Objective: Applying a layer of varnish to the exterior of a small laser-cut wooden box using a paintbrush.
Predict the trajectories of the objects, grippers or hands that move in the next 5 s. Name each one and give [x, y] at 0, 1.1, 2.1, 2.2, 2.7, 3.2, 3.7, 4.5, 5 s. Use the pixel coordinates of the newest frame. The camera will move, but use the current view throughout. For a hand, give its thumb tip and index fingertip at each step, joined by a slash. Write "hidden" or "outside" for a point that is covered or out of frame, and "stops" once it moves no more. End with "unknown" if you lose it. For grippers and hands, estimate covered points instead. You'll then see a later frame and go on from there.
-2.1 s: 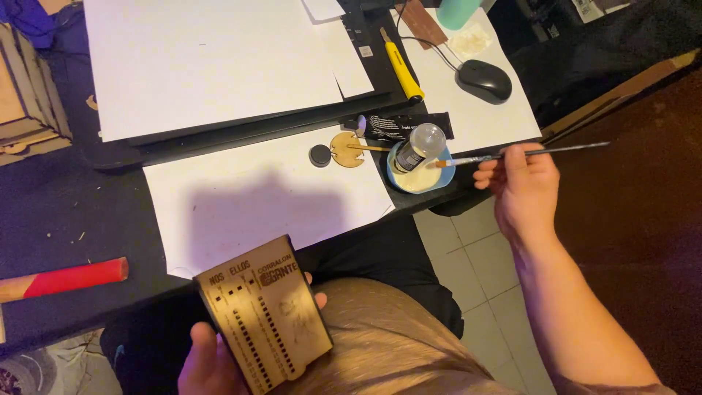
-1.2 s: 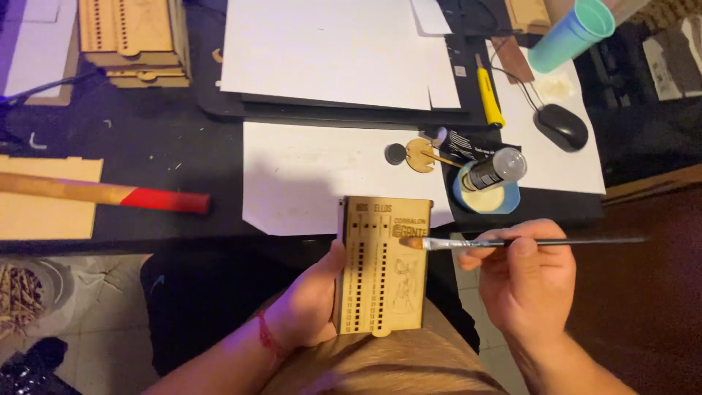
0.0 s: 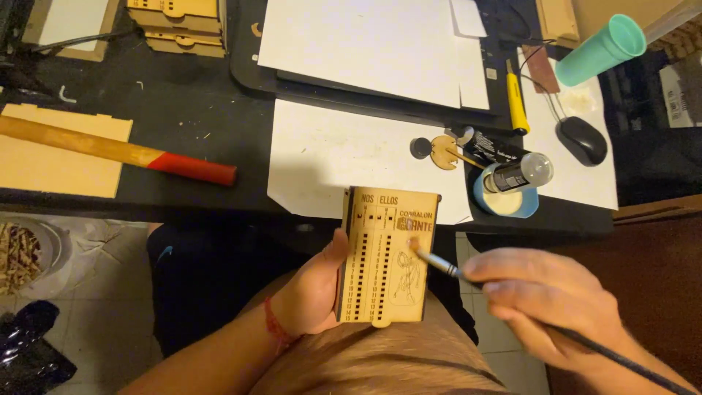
black-handled paintbrush: [548, 324] [551, 291] [545, 276] [550, 273] [557, 252] [564, 243] [568, 255] [553, 237] [521, 274]
left hand: [345, 234]/[420, 231] [328, 224]/[417, 232] [335, 231]/[414, 237] [336, 232]/[415, 236] [339, 232]/[415, 236] [334, 231]/[418, 243] [331, 231]/[419, 247] [341, 229]/[422, 232] [341, 223]/[421, 225]
right hand: [501, 307]/[494, 292] [513, 308]/[505, 294] [506, 276]/[504, 265] [512, 278]/[508, 269] [523, 262]/[515, 249] [527, 253]/[520, 239] [545, 267]/[540, 254] [529, 252]/[520, 239] [483, 271]/[477, 261]

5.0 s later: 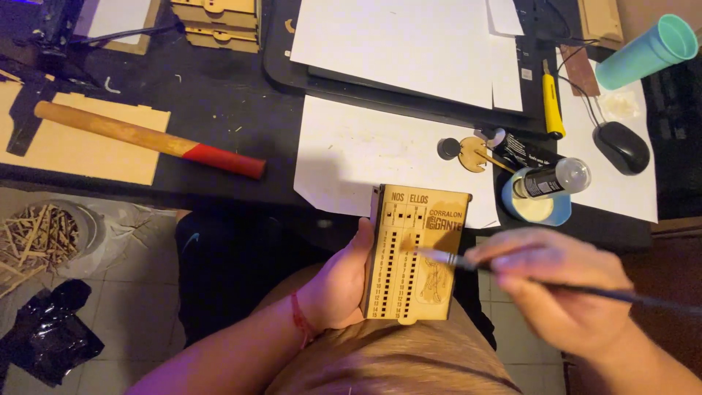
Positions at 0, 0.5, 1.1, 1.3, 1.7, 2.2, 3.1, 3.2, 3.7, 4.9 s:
engraved wooden box: [415, 253] [410, 237] [414, 226] [418, 226] [422, 227] [426, 236] [431, 253] stops
black-handled paintbrush: [554, 284] [539, 287] [540, 289] [533, 292] [532, 285] [545, 249] [574, 243] [566, 285] [584, 254] [603, 268]
left hand: [367, 221]/[447, 228] [356, 206]/[444, 213] [358, 193]/[444, 195] [362, 195]/[444, 192] [365, 195]/[449, 199] [372, 203]/[454, 209] [381, 215]/[457, 226] [385, 217]/[469, 232] [386, 220]/[456, 236] [387, 222]/[460, 228]
right hand: [513, 278]/[506, 267] [497, 282]/[487, 271] [516, 285]/[506, 268] [494, 302]/[487, 284] [486, 288]/[478, 276] [492, 254]/[488, 249] [527, 226]/[528, 219] [510, 266]/[506, 256] [534, 251]/[530, 245] [544, 257]/[542, 258]

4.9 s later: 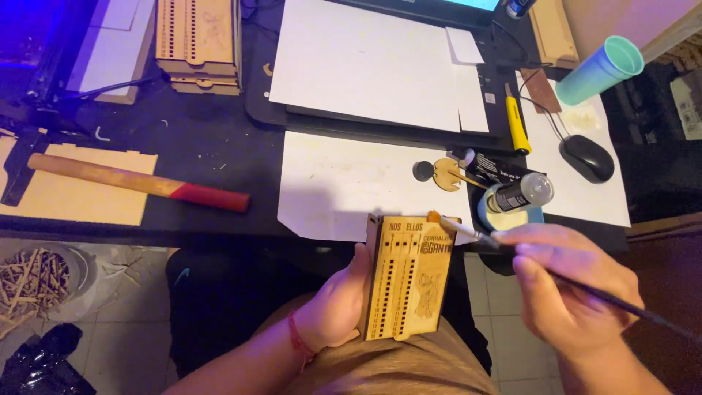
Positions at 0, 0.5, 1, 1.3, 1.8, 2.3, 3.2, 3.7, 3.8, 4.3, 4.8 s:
black-handled paintbrush: [559, 276] [569, 311] [582, 331] [586, 287] [562, 362] [551, 329] [530, 322] [567, 309] [564, 320] [543, 350] [568, 332]
left hand: [363, 246]/[435, 246] [357, 248]/[433, 248] [354, 235]/[436, 256] [352, 240]/[437, 265] [354, 240]/[433, 261] [363, 244]/[443, 261] [369, 249]/[439, 266] [368, 253]/[432, 259] [373, 255]/[436, 262] [357, 247]/[430, 252] [358, 248]/[433, 266]
right hand: [508, 269]/[507, 271] [511, 302]/[508, 294] [541, 324]/[540, 312] [550, 282]/[551, 273] [522, 343]/[514, 331] [512, 306]/[505, 298] [480, 304]/[481, 291] [506, 287]/[506, 278] [494, 291]/[492, 281] [512, 319]/[509, 314] [525, 341]/[525, 321]

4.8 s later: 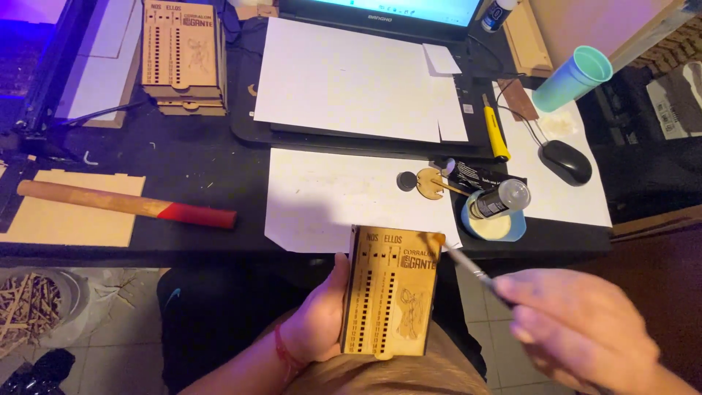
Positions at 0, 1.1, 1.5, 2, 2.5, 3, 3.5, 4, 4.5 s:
engraved wooden box: [392, 292] [387, 282] [386, 274] [384, 270] [385, 272] [389, 274] [391, 274] [375, 262] [384, 270]
black-handled paintbrush: [543, 329] [525, 364] [544, 364] [539, 346] [529, 369] [494, 376] [509, 360] [499, 361] [515, 332]
left hand: [343, 258]/[419, 272] [339, 249]/[416, 266] [332, 241]/[420, 262] [329, 239]/[419, 263] [325, 241]/[421, 266] [332, 243]/[417, 259] [336, 243]/[418, 253] [320, 236]/[403, 238] [327, 241]/[407, 246]
right hand: [504, 340]/[503, 320] [496, 353]/[498, 346] [497, 376]/[494, 362] [501, 364]/[495, 355] [500, 360]/[490, 354] [481, 367]/[470, 359] [470, 350]/[463, 338] [468, 355]/[455, 344] [477, 342]/[469, 333]

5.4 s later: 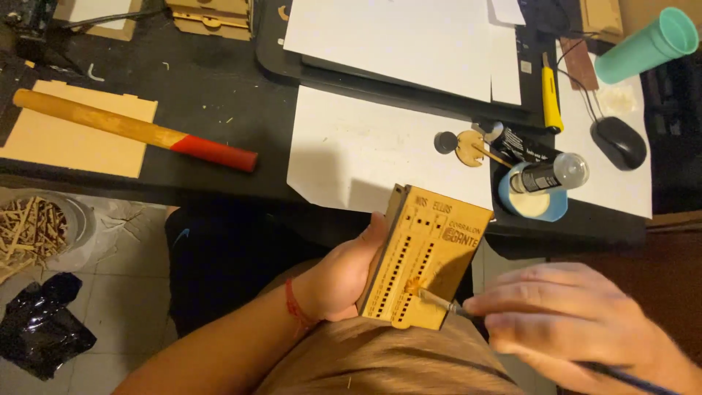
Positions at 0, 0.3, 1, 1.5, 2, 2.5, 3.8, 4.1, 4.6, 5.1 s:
engraved wooden box: [424, 258] [425, 254] [418, 246] [417, 242] [417, 239] [415, 241] [417, 245] [420, 243] [413, 233] [416, 236]
black-handled paintbrush: [546, 349] [573, 296] [541, 309] [534, 329] [505, 355] [531, 280] [522, 321] [494, 361] [470, 385] [475, 379]
left hand: [374, 210]/[455, 233] [373, 213]/[456, 230] [368, 209]/[453, 225] [366, 206]/[447, 218] [366, 204]/[445, 218] [369, 204]/[439, 225] [365, 208]/[449, 227] [366, 204]/[443, 225] [355, 197]/[436, 216] [357, 200]/[439, 214]
right hand: [507, 330]/[500, 316] [526, 290]/[534, 281] [478, 319]/[473, 286] [460, 346]/[459, 322] [450, 370]/[461, 354] [480, 290]/[474, 283] [451, 340]/[454, 316] [431, 375]/[437, 353] [428, 378]/[441, 360] [434, 378]/[444, 353]

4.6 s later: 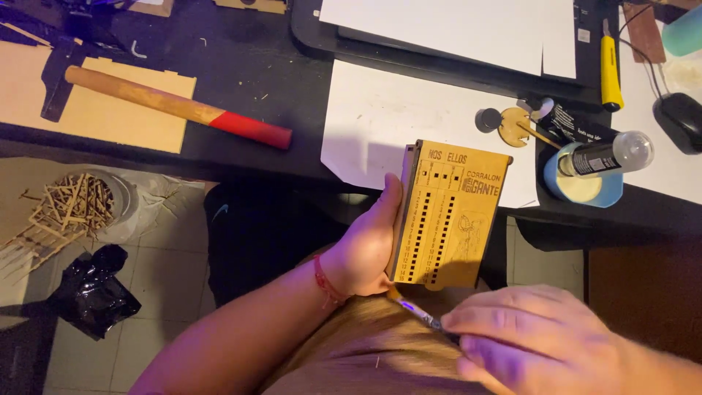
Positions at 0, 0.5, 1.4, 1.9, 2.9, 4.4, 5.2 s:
engraved wooden box: [449, 215] [452, 218] [456, 222] [454, 228] [452, 240] [445, 221] [447, 217]
black-handled paintbrush: [510, 371] [516, 365] [554, 360] [591, 313] [623, 274] [633, 328] [598, 325]
left hand: [390, 177]/[473, 198] [392, 179]/[477, 196] [394, 180]/[481, 202] [399, 187]/[486, 208] [409, 196]/[485, 221] [389, 178]/[481, 209] [389, 180]/[486, 212]
right hand: [464, 360]/[479, 344] [471, 361]/[483, 337] [506, 333]/[512, 319] [506, 323]/[512, 303] [536, 257]/[546, 249] [566, 338]/[568, 327] [531, 328]/[517, 299]

